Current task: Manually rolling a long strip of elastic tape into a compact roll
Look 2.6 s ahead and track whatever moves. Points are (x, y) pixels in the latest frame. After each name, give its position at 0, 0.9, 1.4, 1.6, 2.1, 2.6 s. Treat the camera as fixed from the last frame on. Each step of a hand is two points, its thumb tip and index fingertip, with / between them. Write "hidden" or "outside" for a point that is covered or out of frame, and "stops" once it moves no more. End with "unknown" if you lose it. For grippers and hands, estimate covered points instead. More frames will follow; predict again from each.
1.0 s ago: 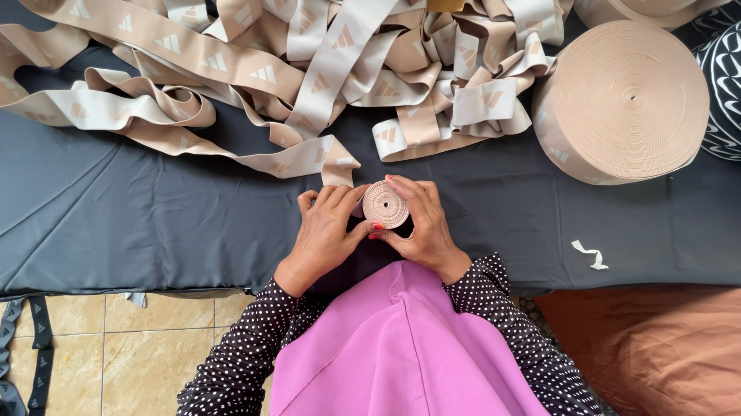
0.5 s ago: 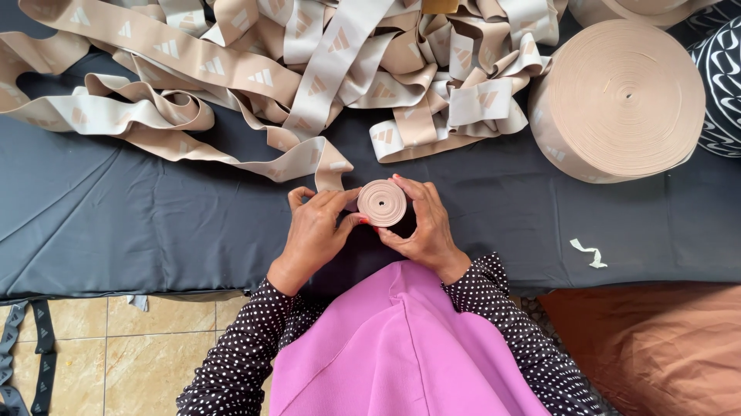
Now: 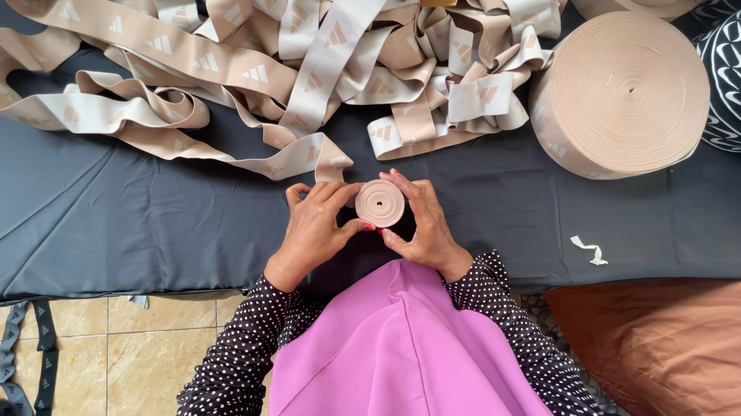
left hand: (372, 227)/(362, 187) (364, 225)/(355, 192) (362, 221)/(349, 191) (371, 227)/(352, 194) (379, 231)/(352, 196) (360, 220)/(355, 211)
right hand: (380, 230)/(391, 172) (376, 232)/(386, 181) (373, 225)/(387, 179) (371, 222)/(387, 174) (371, 234)/(384, 178) (366, 220)/(379, 174)

